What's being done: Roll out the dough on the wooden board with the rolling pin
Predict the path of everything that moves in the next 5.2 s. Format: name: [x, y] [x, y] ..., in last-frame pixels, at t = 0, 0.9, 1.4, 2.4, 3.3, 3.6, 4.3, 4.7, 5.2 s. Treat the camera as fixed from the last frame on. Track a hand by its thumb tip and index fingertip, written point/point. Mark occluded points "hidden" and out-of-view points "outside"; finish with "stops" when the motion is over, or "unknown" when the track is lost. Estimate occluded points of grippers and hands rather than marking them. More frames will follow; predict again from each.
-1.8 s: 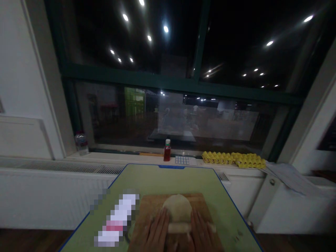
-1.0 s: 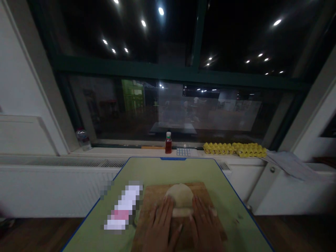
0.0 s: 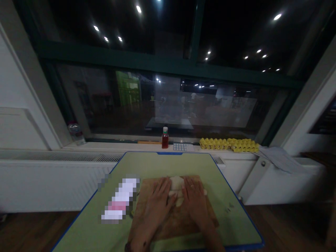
wooden rolling pin: [177, 194] [179, 195] [193, 190] [184, 196] [181, 200] [181, 210] [180, 215] [180, 206] [180, 216]
flat round of dough: [176, 189] [176, 189] [177, 191] [176, 201] stops
left hand: [175, 195]/[172, 181] [161, 198]/[155, 182] [173, 194]/[169, 183] [169, 199]/[163, 193] [169, 191]/[169, 180] [167, 211]/[168, 193] [167, 222]/[169, 202] [170, 204]/[169, 186] [168, 221]/[171, 200]
right hand: [185, 189]/[184, 180] [196, 206]/[195, 200] [205, 206]/[204, 200] [199, 208]/[200, 200] [189, 194]/[188, 185] [190, 210]/[188, 195] [192, 215]/[193, 198] [190, 204]/[189, 189] [191, 220]/[191, 203]

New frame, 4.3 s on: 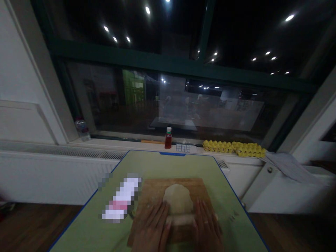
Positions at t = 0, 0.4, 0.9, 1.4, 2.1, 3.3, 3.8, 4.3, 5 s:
wooden rolling pin: [182, 220] [182, 210] [182, 220] [185, 213] [196, 198] [197, 200] [196, 199] [189, 196] [182, 212]
left hand: [168, 225]/[171, 205] [171, 207]/[171, 188] [170, 225]/[173, 203] [167, 210]/[169, 190] [179, 225]/[177, 185] [177, 216]/[181, 207] [164, 206]/[175, 203] [171, 225]/[177, 218] [170, 204]/[168, 190]
right hand: [194, 220]/[196, 203] [192, 208]/[192, 193] [192, 226]/[193, 208] [191, 218]/[192, 209] [205, 214]/[208, 205] [207, 216]/[208, 208] [207, 216]/[208, 208] [201, 210]/[201, 203] [189, 217]/[186, 200]

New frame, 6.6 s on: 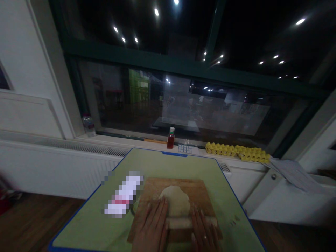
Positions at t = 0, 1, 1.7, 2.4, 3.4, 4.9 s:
wooden rolling pin: [182, 223] [180, 208] [181, 221] [181, 221] [182, 222] [210, 191]
left hand: [164, 223]/[169, 204] [167, 200]/[168, 183] [170, 232]/[171, 210] [172, 230]/[169, 208] [170, 232]/[174, 210] [181, 222]/[183, 194]
right hand: [194, 232]/[193, 214] [190, 205]/[188, 190] [198, 225]/[194, 207] [197, 225]/[193, 208] [193, 231]/[191, 213] [219, 210]/[215, 203]

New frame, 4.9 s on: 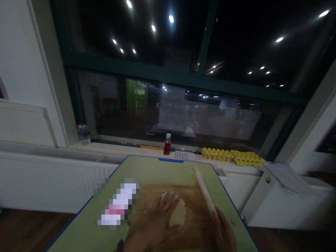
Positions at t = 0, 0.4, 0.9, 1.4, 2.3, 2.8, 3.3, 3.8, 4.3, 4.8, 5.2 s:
wooden rolling pin: [206, 196] [205, 195] [207, 196] [207, 195] [208, 196] [207, 196] [207, 195] [199, 200] [186, 208] [182, 211] [176, 216]
left hand: [177, 230]/[180, 201] [182, 227]/[175, 198] [178, 223]/[182, 202] [181, 223]/[183, 204] [161, 220]/[171, 206] [163, 214]/[174, 213] [158, 218]/[166, 203] [153, 221]/[163, 206] [153, 222]/[162, 208] [153, 216]/[160, 206] [159, 203]/[162, 193]
right hand: [215, 215]/[211, 209] [214, 214]/[210, 208] [215, 214]/[211, 208] [216, 214]/[210, 208] [216, 216]/[212, 211] [216, 216]/[212, 210] [216, 217]/[213, 211] [211, 223]/[208, 212] [202, 231]/[200, 217] [199, 232]/[197, 218] [194, 222]/[190, 211]

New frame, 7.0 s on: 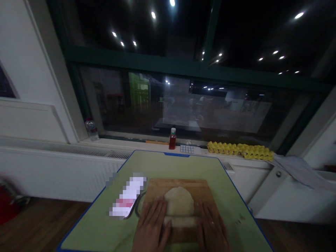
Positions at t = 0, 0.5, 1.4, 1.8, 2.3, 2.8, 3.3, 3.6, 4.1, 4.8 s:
wooden rolling pin: [183, 222] [183, 208] [183, 212] [184, 217] [186, 224] [196, 206] [197, 193] [200, 197] [200, 198] [202, 196]
left hand: [168, 223]/[169, 202] [169, 196]/[170, 182] [169, 201]/[171, 189] [167, 209]/[172, 194] [171, 219]/[175, 200] [180, 217]/[176, 192] [176, 215]/[174, 194] [181, 218]/[178, 197] [176, 225]/[182, 211] [174, 223]/[180, 218]
right hand: [199, 224]/[197, 207] [195, 196]/[191, 188] [197, 201]/[194, 192] [197, 210]/[195, 197] [191, 228]/[190, 212] [203, 212]/[201, 206] [209, 204]/[206, 198] [210, 206]/[208, 201] [210, 208]/[208, 202] [213, 205]/[212, 201]

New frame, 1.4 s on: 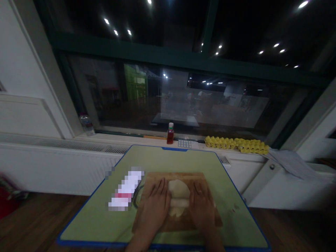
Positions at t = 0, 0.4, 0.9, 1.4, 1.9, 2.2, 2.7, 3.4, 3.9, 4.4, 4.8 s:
wooden rolling pin: [181, 203] [181, 207] [183, 214] [193, 198] [194, 185] [197, 189] [197, 190] [199, 188] [191, 170] [183, 168] [181, 171]
left hand: [167, 193]/[169, 182] [165, 200]/[170, 187] [168, 210]/[172, 192] [177, 208]/[174, 185] [174, 206]/[172, 187] [178, 209]/[175, 190] [174, 215]/[179, 202] [172, 213]/[177, 209] stops
right hand: [194, 192]/[191, 184] [194, 201]/[192, 189] [188, 217]/[187, 203] [200, 202]/[198, 197] [206, 195]/[203, 190] [206, 197]/[204, 192] [206, 199]/[205, 193] [209, 196]/[208, 192] [193, 169]/[193, 168] [186, 168]/[183, 167] [185, 173]/[182, 169]

